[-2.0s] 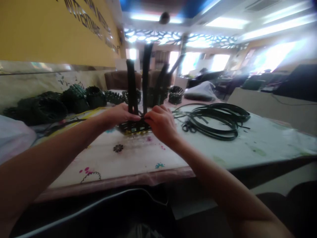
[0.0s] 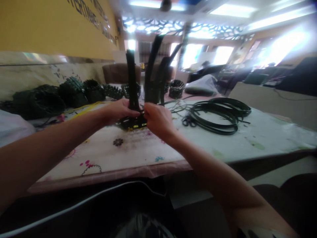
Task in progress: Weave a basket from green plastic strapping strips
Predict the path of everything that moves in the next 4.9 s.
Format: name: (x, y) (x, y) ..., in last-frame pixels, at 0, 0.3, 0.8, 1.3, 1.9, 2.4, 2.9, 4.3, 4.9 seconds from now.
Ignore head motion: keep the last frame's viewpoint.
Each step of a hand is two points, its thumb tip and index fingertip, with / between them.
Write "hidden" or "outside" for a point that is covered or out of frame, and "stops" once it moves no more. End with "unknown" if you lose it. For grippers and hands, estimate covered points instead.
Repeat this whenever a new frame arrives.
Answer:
partly woven green strapping basket with yellow ties: (140, 118) (140, 119) (138, 123) (131, 139) (132, 137) (128, 132) (126, 124) (141, 109) (139, 109)
left hand: (142, 116)/(144, 113) (141, 119)/(144, 115) (127, 125)/(128, 123) unknown
right hand: (149, 115)/(145, 116) (149, 116)/(148, 108) (176, 119)/(177, 124) (148, 157)/(146, 151) (147, 154)/(147, 158) (140, 151)/(136, 152) (142, 132)/(142, 137) (156, 99)/(158, 98) (142, 105)/(141, 107)

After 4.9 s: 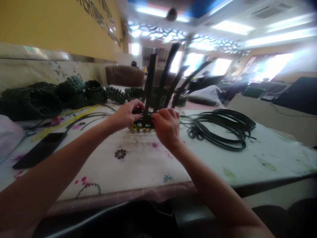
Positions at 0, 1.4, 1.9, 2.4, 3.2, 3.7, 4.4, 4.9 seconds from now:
partly woven green strapping basket with yellow ties: (149, 120) (145, 123) (145, 127) (144, 131) (143, 133) stops
left hand: (142, 116)/(143, 111) (143, 124)/(143, 117) (140, 131)/(144, 129) (139, 141)/(143, 138) stops
right hand: (154, 117)/(151, 119) (151, 119)/(149, 122) (150, 126)/(149, 130) (150, 141)/(145, 138) (151, 142)/(146, 140) (149, 140)/(146, 140) (150, 141)/(146, 141) (148, 139)/(146, 141)

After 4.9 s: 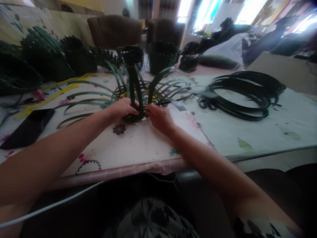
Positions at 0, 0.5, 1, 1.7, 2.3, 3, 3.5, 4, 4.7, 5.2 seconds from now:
partly woven green strapping basket with yellow ties: (141, 103) (141, 102) (143, 98) (145, 99) (143, 100) stops
left hand: (140, 115)/(143, 110) (139, 112)/(141, 107) (136, 105)/(140, 100) (138, 107)/(143, 103) (138, 107)/(143, 104) (140, 112)/(143, 109) (139, 111)/(144, 108) (146, 111)/(144, 109) stops
right hand: (149, 111)/(147, 114) (153, 107)/(149, 108) (154, 102)/(150, 101) (153, 103)/(152, 102) (150, 104)/(149, 108) (153, 112)/(149, 114) (156, 117)/(149, 114) (153, 114)/(149, 113) (160, 114)/(154, 113) (159, 114)/(152, 111)

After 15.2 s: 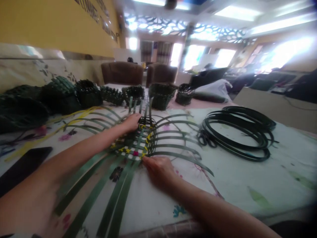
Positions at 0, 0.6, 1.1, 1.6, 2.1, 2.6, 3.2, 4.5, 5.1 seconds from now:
left hand: (138, 123)/(143, 117) (143, 126)/(148, 119) (152, 121)/(151, 119) (157, 122)/(149, 121) (156, 122)/(150, 121) (160, 125)/(150, 118) (160, 126)/(150, 117) (156, 129)/(156, 121) (156, 128)/(156, 122)

